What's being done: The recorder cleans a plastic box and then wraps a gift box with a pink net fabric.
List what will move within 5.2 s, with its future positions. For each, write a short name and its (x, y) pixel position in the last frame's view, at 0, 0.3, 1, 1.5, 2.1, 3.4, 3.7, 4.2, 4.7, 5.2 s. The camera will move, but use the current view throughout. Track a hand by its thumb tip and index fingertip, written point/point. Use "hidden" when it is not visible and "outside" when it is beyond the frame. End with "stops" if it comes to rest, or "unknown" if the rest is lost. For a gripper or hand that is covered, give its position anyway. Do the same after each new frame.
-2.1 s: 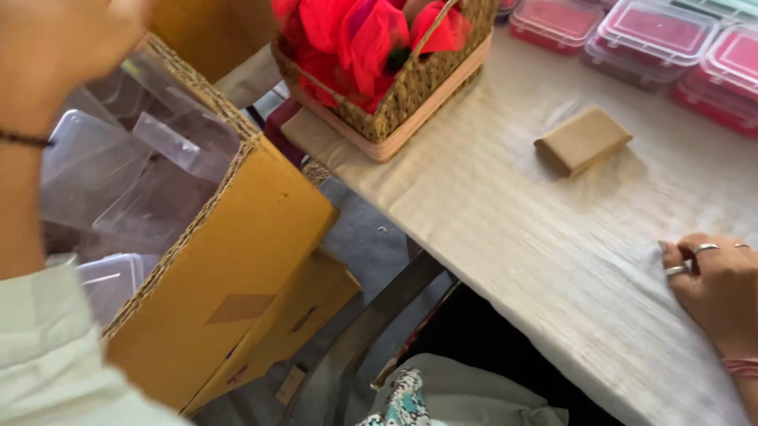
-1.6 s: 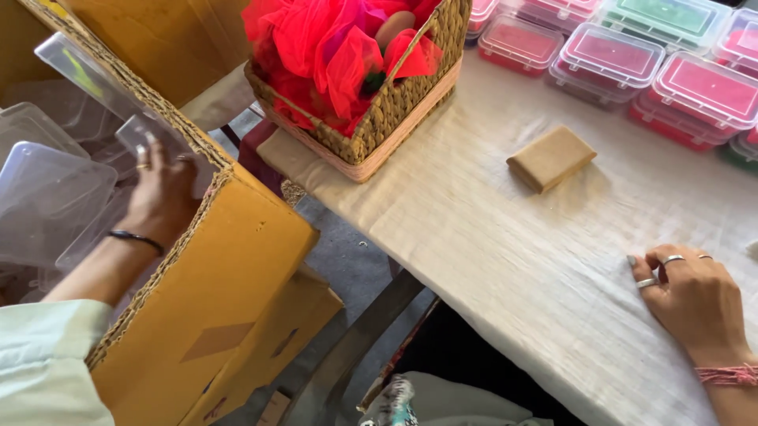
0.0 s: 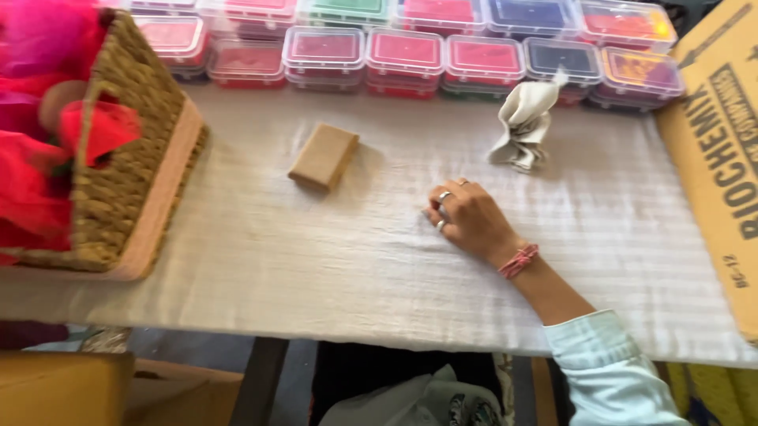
clear plastic box with hinged lid: hidden hidden hidden hidden (461, 138) (444, 160) (442, 157) (443, 160) (463, 157) (457, 159)
white wiping cloth: (525, 123) (525, 123) (525, 123) (525, 123) (525, 123) (511, 120) (449, 147) (455, 163) (440, 165) (445, 162)
right hand: (427, 214)/(437, 209) (431, 213)/(439, 206) (434, 213)/(442, 208) (428, 210)/(439, 204) (510, 158)/(507, 141) (495, 164)/(503, 151) (457, 189)/(450, 160) (449, 182)/(461, 169) (448, 203)/(441, 178) (447, 202)/(435, 161)

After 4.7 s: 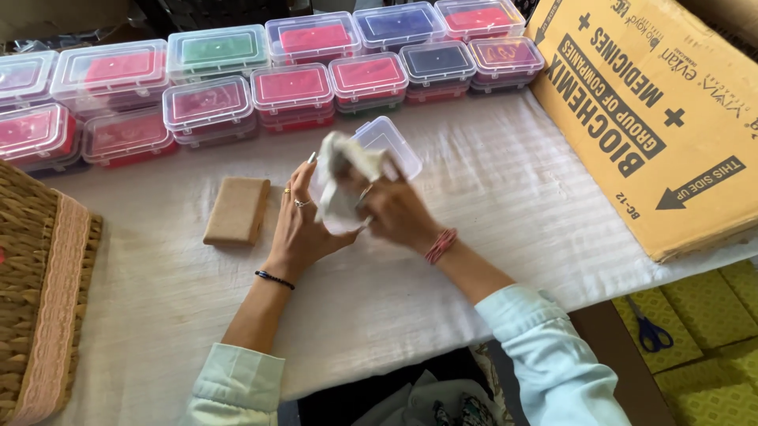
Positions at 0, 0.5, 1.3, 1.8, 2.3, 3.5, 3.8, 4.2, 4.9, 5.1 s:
clear plastic box with hinged lid: (370, 166) (364, 169) (367, 166) (376, 168) (387, 171) (344, 172) (334, 171) (329, 147) (377, 167) (370, 160)
white wiping cloth: (348, 180) (349, 177) (334, 196) (319, 198) (341, 185) (334, 174) (374, 151) (380, 161) (436, 147) (428, 144)
left hand: (359, 232)/(313, 163) (359, 230)/(305, 159) (355, 225)/(321, 164) (355, 230)/(328, 170) (365, 238)/(337, 169) (336, 201)/(280, 158) (340, 194)/(289, 169) (284, 185)/(300, 177) (337, 204)/(372, 199) (336, 202)/(363, 192)
right hand: (371, 212)/(356, 192) (368, 212)/(343, 178) (356, 217)/(335, 184) (349, 214)/(319, 181) (358, 195)/(342, 162) (359, 203)/(340, 169) (384, 185)/(369, 151) (387, 190)/(375, 170) (424, 157)/(431, 124) (425, 154)/(425, 133)

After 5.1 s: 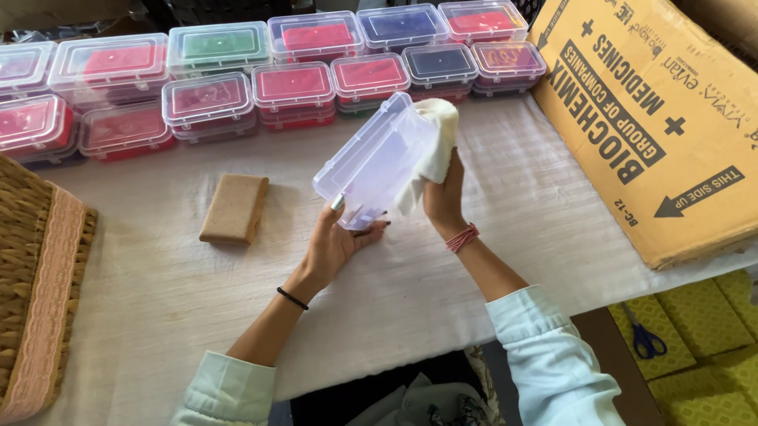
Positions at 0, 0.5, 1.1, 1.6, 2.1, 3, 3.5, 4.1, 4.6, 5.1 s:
clear plastic box with hinged lid: (373, 162) (340, 138) (358, 149) (358, 177) (358, 177) (380, 190) (378, 200) (337, 174) (326, 174) (359, 183)
white wiping cloth: (431, 148) (367, 159) (464, 143) (411, 158) (389, 169) (408, 141) (392, 151) (370, 170) (368, 169) (422, 151)
left hand: (338, 204)/(365, 195) (299, 191)/(350, 185) (340, 195)/(299, 174) (383, 228)/(310, 167) (373, 232)/(311, 168) (372, 239)/(343, 176) (371, 242)/(345, 180) (359, 218)/(285, 158) (343, 203)/(263, 164) (361, 220)/(285, 156)
right hand: (428, 158)/(428, 136) (349, 222)/(347, 192) (472, 134)/(478, 120) (408, 176)/(407, 155) (402, 183)/(392, 173) (410, 166)/(395, 144) (386, 179)/(374, 147) (368, 196)/(351, 166) (387, 185)/(371, 161) (444, 150)/(430, 136)

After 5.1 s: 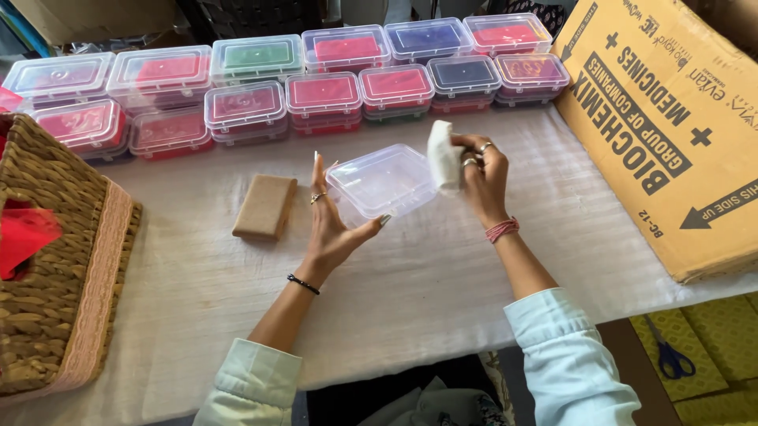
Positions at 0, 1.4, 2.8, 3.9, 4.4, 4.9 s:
clear plastic box with hinged lid: (383, 185) (425, 196) (423, 201) (394, 176) (396, 204) (365, 194)
white wiping cloth: (444, 157) (438, 128) (391, 212) (408, 193) (435, 199) (401, 181)
left hand: (383, 220)/(315, 157) (413, 272)/(377, 171) (399, 257)/(350, 165) (399, 238)/(348, 177) (339, 189)/(371, 181) (336, 195)/(344, 171)
right hand: (467, 156)/(453, 142) (440, 157)/(434, 136) (392, 215)/(383, 188) (421, 195)/(410, 192) (463, 165)/(447, 176) (387, 209)/(386, 187)

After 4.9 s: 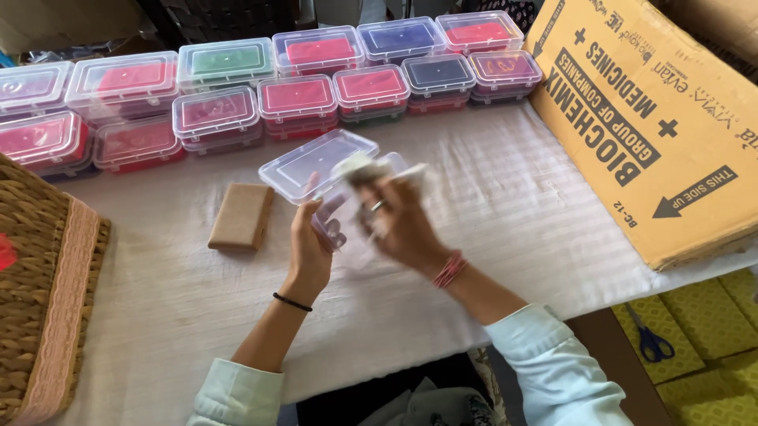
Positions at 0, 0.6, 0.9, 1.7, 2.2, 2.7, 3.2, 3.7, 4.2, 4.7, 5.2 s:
clear plastic box with hinged lid: (343, 195) (338, 185) (330, 193) (331, 184) (323, 168) (340, 178) (355, 179) (360, 194) (317, 165) (291, 167) (377, 115)
white wiping cloth: (379, 181) (337, 219) (375, 169) (337, 192) (336, 207) (380, 160) (394, 135) (385, 121) (323, 180) (363, 167) (412, 132)
left hand: (312, 199)/(321, 173) (272, 192)/(303, 168) (275, 191)/(308, 164) (283, 189)/(310, 165) (256, 185)/(293, 164) (294, 184)/(325, 161) (336, 196)/(351, 171) (347, 205)/(358, 177) (276, 194)/(304, 177) (225, 189)/(256, 153) (315, 195)/(321, 182)
right hand: (366, 210)/(363, 188) (350, 250)/(322, 221) (376, 190)/(356, 166) (340, 226)/(330, 185) (356, 216)/(332, 194) (399, 165)/(392, 144) (375, 156)/(362, 116) (356, 144)/(356, 89) (325, 216)/(301, 179) (383, 156)/(367, 156) (427, 141)/(427, 150)

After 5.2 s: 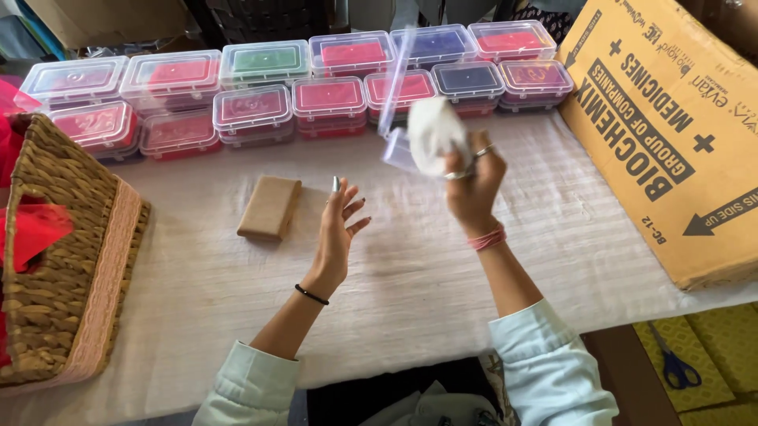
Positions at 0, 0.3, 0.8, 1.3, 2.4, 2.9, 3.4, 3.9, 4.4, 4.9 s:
clear plastic box with hinged lid: (403, 118) (390, 187) (376, 189) (392, 208) (368, 188) (383, 195) (376, 197) (380, 202) stops
white wiping cloth: (436, 136) (352, 223) (424, 170) (401, 193) (361, 200) (351, 169) (381, 171) (459, 159) (440, 177) (434, 170)
left hand: (339, 193)/(345, 181) (330, 189)/(336, 180) (312, 185)/(343, 191) (340, 195)/(345, 180) (317, 188)/(335, 183) (327, 191)/(343, 182) (329, 188)/(344, 178) (327, 183)/(296, 162) (301, 208)/(236, 174) (301, 212)/(241, 177)
right hand: (450, 145)/(450, 155) (356, 225)/(354, 214) (430, 162)/(440, 143) (386, 206)/(378, 190) (376, 212)/(371, 194) (358, 215)/(342, 190) (389, 196)/(383, 184) (468, 146)/(473, 140) (445, 158)/(451, 152) (412, 186)/(429, 167)

